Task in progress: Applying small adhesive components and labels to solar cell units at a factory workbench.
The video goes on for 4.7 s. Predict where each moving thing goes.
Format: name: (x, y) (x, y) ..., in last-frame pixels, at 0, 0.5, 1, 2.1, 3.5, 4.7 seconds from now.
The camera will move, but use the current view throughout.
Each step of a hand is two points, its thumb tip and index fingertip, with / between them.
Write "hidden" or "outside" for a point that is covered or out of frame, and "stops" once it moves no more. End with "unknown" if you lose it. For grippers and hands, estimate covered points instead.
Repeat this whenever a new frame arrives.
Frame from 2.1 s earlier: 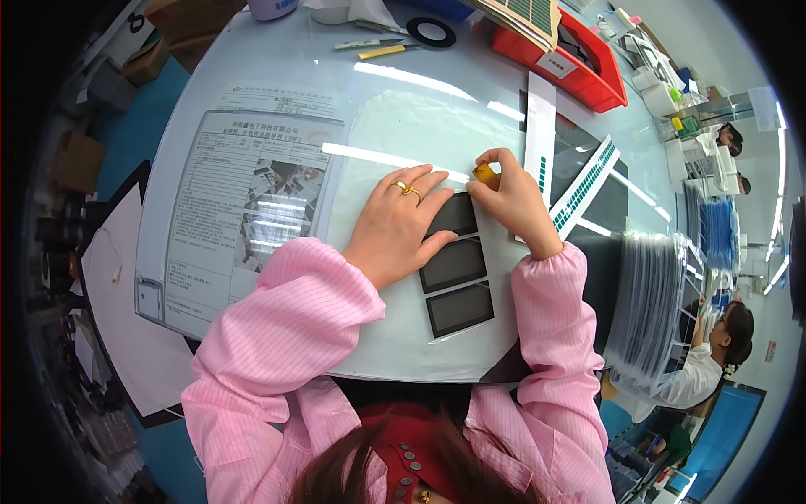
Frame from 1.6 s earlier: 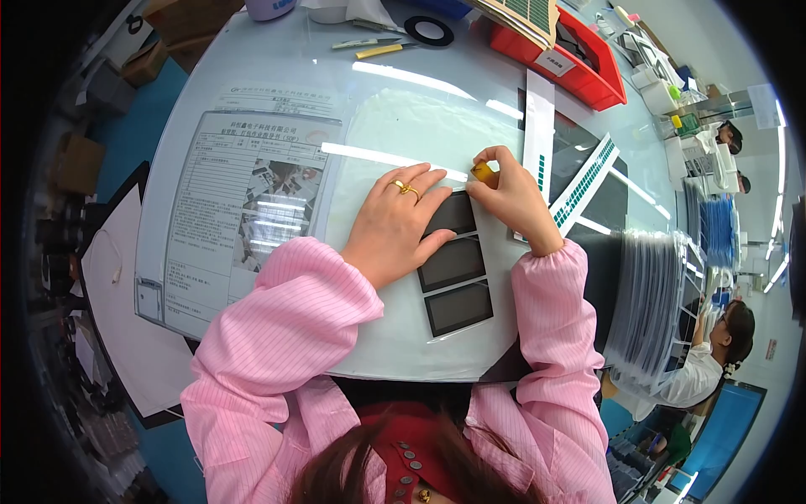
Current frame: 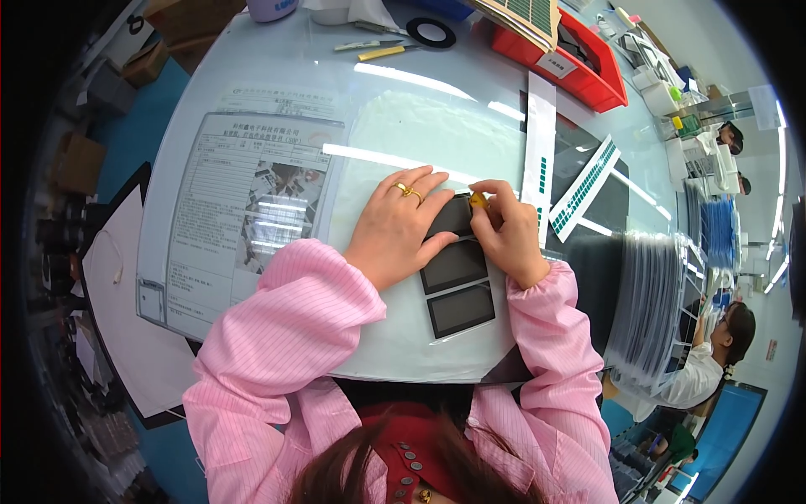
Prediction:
small orange scraper: (477, 200) (545, 232) (583, 272) (583, 272) (463, 322) (416, 382)
right hand: (479, 206)/(478, 185) (540, 242)/(544, 221) (552, 289)/(561, 272) (534, 299)/(540, 284) (471, 329)/(475, 321) (424, 388)/(429, 379)

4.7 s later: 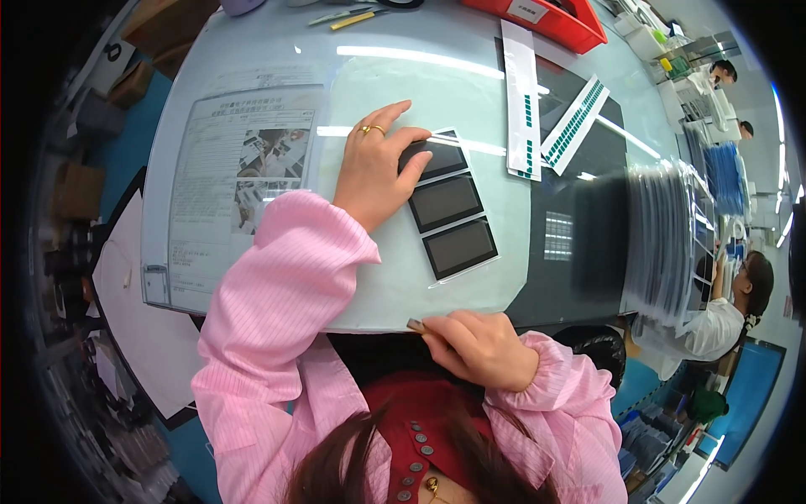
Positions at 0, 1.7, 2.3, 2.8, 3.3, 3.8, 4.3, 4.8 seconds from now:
small orange scraper: (418, 328) (595, 217) stops
white backing strip with a few green tabs: (523, 98) (523, 98) (523, 98) (523, 98) (523, 98) (521, 92) (533, 98) (465, 144)
left hand: (423, 157)/(423, 142) (434, 235)/(442, 179) (437, 184)/(433, 172) (438, 187)/(428, 124) (437, 185)/(427, 125) (437, 154)/(439, 127) (496, 191)/(513, 157) (450, 117)/(476, 116)
right hand: (430, 336)/(433, 325) (497, 236)/(505, 224) (474, 193)/(482, 179) (464, 153)/(468, 141) (494, 162)/(501, 155) (514, 160)/(539, 135) (572, 152)/(568, 157) (537, 176)/(581, 133)

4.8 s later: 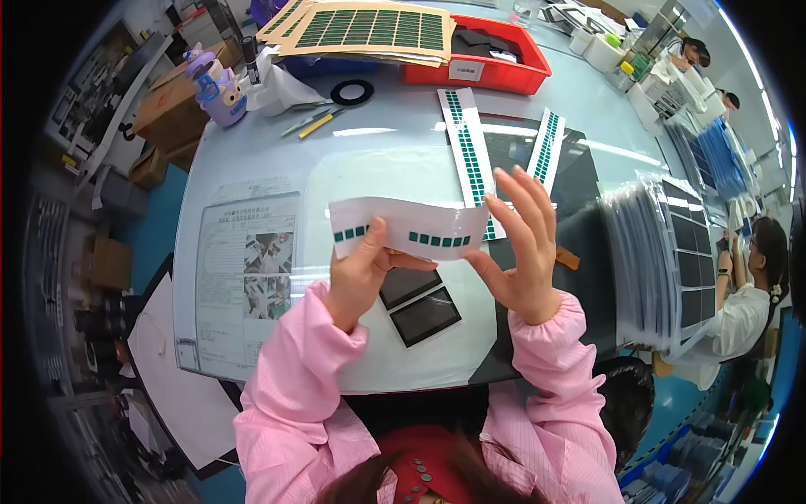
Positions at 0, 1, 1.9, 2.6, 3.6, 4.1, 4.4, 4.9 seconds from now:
white backing strip with a few green tabs: (409, 228) (399, 236) (492, 217) stops
left hand: (377, 216)/(408, 204) (429, 255)/(427, 244) (445, 221)/(442, 180) (451, 211)/(453, 196) (423, 301)/(429, 289) (415, 303)/(435, 290) (416, 300)/(436, 291) (416, 313)/(433, 307)
right hand: (465, 247)/(488, 198) (444, 272)/(461, 284) (504, 230)/(507, 207) (499, 240)/(501, 240) (454, 282)/(458, 290) stops

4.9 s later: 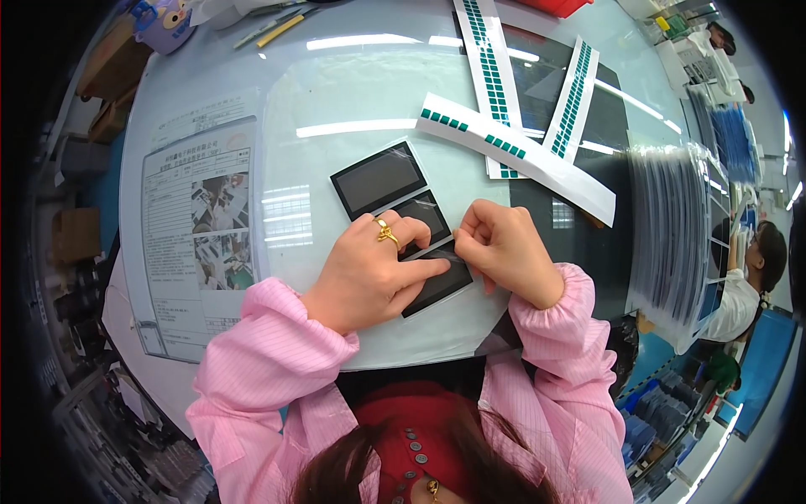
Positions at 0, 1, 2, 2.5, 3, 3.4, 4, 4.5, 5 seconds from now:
white backing strip with a few green tabs: (523, 152) (523, 152) (521, 147) (501, 130) stops
left hand: (416, 272)/(439, 267) (401, 226)/(426, 207) (407, 220)/(411, 186) (409, 221)/(418, 180) (410, 226)/(413, 204) (408, 226)/(411, 203) (409, 226)/(418, 201) (410, 225)/(411, 212) (403, 224)/(420, 206)
right hand: (460, 238)/(470, 245) (451, 243)/(486, 217) (521, 164)/(527, 162) (449, 175)/(453, 187) (445, 180)/(449, 198) (444, 183)/(446, 197) (440, 185)/(448, 199) (437, 188)/(446, 197) (441, 196)/(451, 201)

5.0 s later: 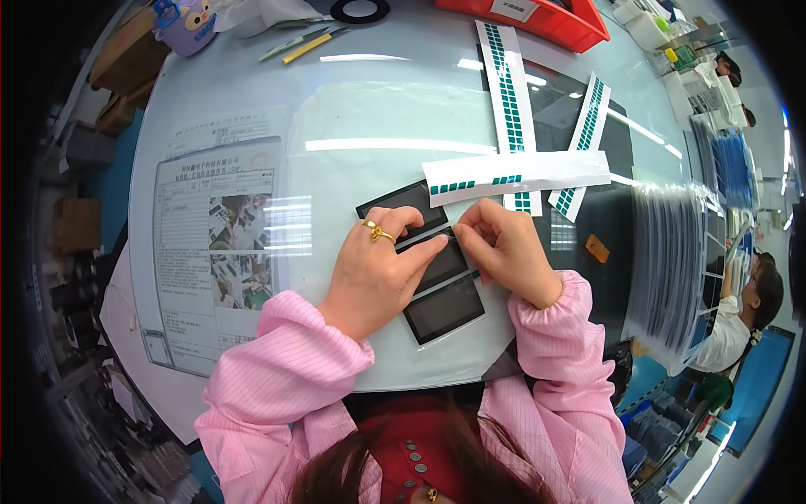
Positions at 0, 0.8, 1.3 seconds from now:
left hand: (423, 257)/(441, 241) (394, 209)/(396, 172) (399, 228)/(386, 212)
right hand: (459, 231)/(467, 236) (434, 223)/(471, 218) (524, 178)/(528, 170)

